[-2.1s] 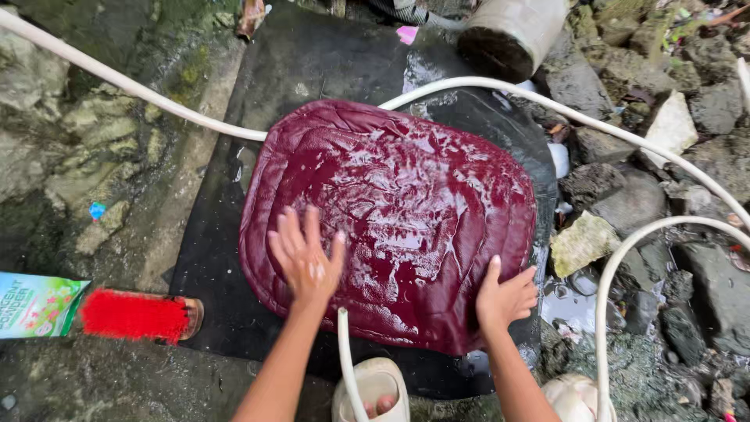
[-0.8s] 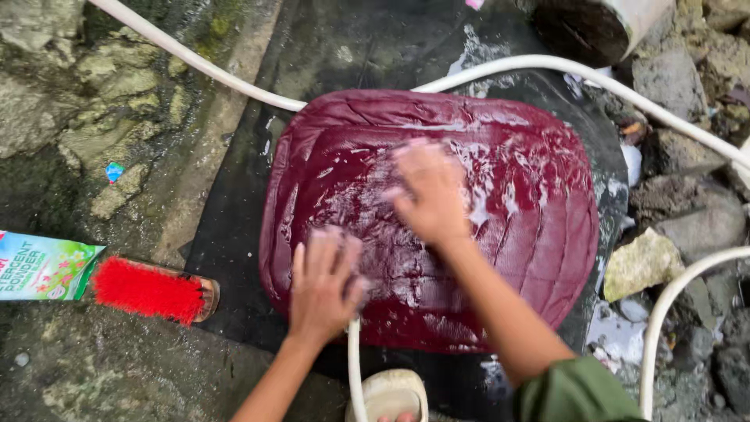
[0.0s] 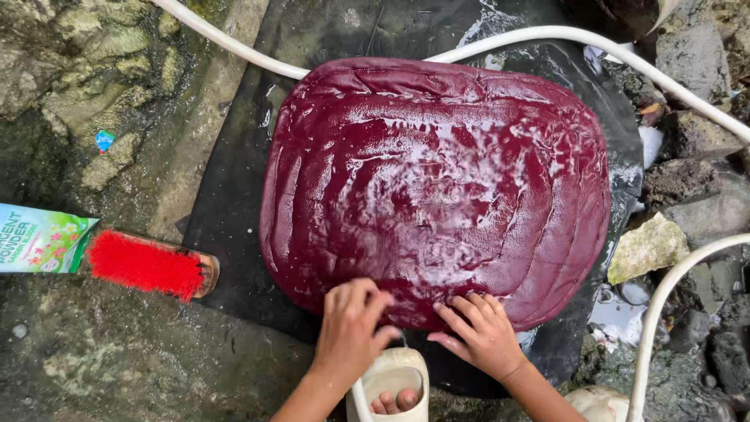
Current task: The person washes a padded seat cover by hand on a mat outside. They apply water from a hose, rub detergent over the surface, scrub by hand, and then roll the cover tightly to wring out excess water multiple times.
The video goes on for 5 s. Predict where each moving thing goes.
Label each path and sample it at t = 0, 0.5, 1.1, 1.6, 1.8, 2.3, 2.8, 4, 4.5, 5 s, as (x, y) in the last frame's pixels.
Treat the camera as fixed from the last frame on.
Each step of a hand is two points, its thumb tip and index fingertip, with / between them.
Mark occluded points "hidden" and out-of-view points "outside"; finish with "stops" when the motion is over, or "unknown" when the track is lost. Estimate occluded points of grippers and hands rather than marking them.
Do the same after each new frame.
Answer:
maroon padded seat cover: (434, 193) (448, 190) (440, 182) (430, 178) (436, 178) (443, 188) (437, 212) (446, 175) (445, 152) (436, 196)
left hand: (392, 334)/(389, 300) (352, 289)/(362, 262) (410, 290)/(414, 266) (409, 243)/(406, 229) (422, 228)/(409, 215) (409, 239)/(396, 237) (416, 251)/(406, 240) (428, 157)/(411, 149) (432, 117)/(406, 118) (430, 257)/(418, 210)
right hand: (435, 337)/(440, 305) (452, 267)/(463, 266) (437, 311)/(454, 281) (436, 264)/(456, 246) (435, 247)/(452, 233) (449, 234)/(457, 237) (465, 232)/(473, 223) (455, 139)/(471, 125) (453, 104)/(465, 110) (439, 237)/(460, 197)

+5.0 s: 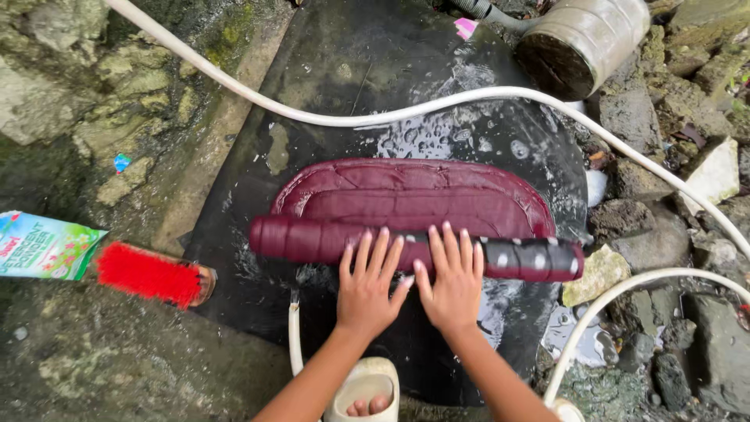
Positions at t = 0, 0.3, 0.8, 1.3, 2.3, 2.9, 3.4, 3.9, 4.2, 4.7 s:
maroon padded seat cover: (415, 225) (412, 240) (408, 250) (408, 254) (411, 243) (415, 186) (413, 192) (414, 229) (414, 239) (417, 239)
white water hose: (295, 346) (295, 346) (337, 354) (440, 368) (415, 100) (415, 100) (415, 100) (415, 100) (290, 350) (348, 332)
left hand: (410, 282)/(399, 238) (312, 340)/(273, 314) (344, 361)/(345, 354) (439, 377)/(443, 350) (373, 313)/(354, 271) (385, 118)/(356, 73) (389, 122)/(345, 79) (346, 318)/(318, 277) (303, 347)/(278, 326) (352, 351)/(342, 315)
right hand: (418, 263)/(436, 226) (419, 329)/(434, 291) (424, 334)/(426, 291) (426, 331)/(425, 293) (424, 307)/(431, 275) (431, 130)/(460, 94) (440, 136)/(475, 97) (420, 301)/(450, 261) (428, 329)/(450, 287) (428, 338)/(445, 295)

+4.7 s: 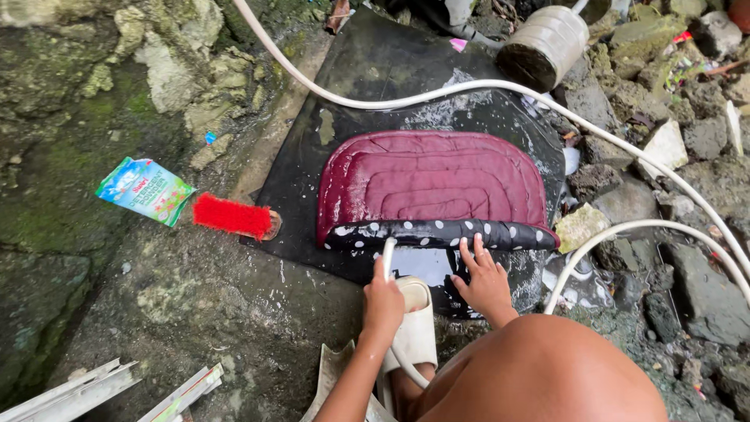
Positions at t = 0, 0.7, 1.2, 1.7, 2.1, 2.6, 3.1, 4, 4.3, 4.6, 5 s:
maroon padded seat cover: (435, 195) (433, 200) (435, 198) (434, 171) (425, 158) (435, 145) (431, 156) (443, 193) (451, 177) (447, 165) (454, 144)
white water hose: (387, 267) (456, 264) (390, 356) (362, 259) (370, 206) (373, 164) (374, 189) (492, 218) (489, 174) (485, 113) (482, 106)
left hand: (392, 280)/(380, 254) (457, 286)/(446, 256) (381, 247)/(366, 222) (367, 199)/(347, 174) (431, 174)/(388, 148) (418, 109)/(393, 89) (437, 164)/(408, 135) (485, 227)/(483, 225) (483, 187)/(479, 190) (478, 131)/(476, 135) (455, 131)/(460, 137)
right hand: (452, 278)/(463, 238) (459, 281)/(462, 252) (459, 267)/(466, 239) (449, 190)/(462, 172) (436, 143)/(457, 123) (440, 115)/(451, 97) (447, 165)/(459, 143) (510, 228)/(520, 201) (506, 178)/(518, 158) (495, 126)/(519, 100) (501, 118)/(514, 104)

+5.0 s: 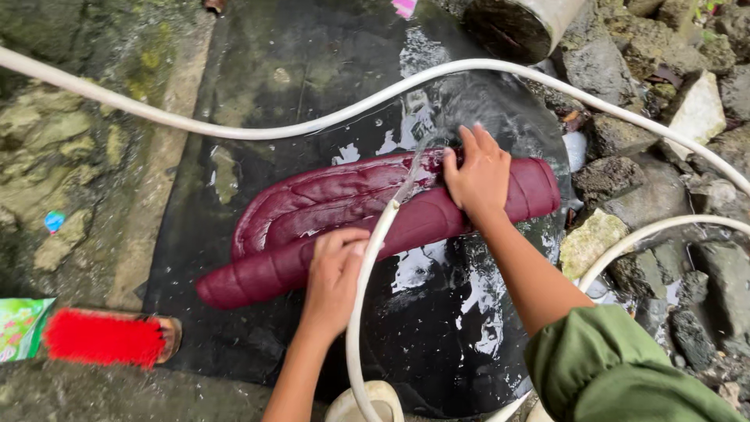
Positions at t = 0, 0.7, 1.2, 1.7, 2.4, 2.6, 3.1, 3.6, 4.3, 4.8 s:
maroon padded seat cover: (375, 225) (370, 229) (363, 202) (363, 209) (371, 250) (369, 247) (369, 236) (363, 218) (358, 183) (362, 175)
white water hose: (374, 244) (267, 396) stops
left hand: (357, 242)/(370, 240) (244, 395)/(228, 364) (262, 236)/(238, 204) (259, 249)/(243, 215) (304, 340)/(285, 314) (302, 347)/(287, 325) (276, 285)/(269, 267) (277, 231)/(279, 226) (319, 150)/(297, 108) (325, 139)/(291, 97)
right hand: (446, 153)/(463, 129) (407, 295)/(410, 274) (383, 209)/(389, 172) (382, 225)/(398, 184) (415, 322)/(433, 293) (417, 316)/(433, 294) (393, 230)/(402, 214) (368, 230)/(376, 194) (365, 173)/(374, 136) (366, 153)/(382, 115)

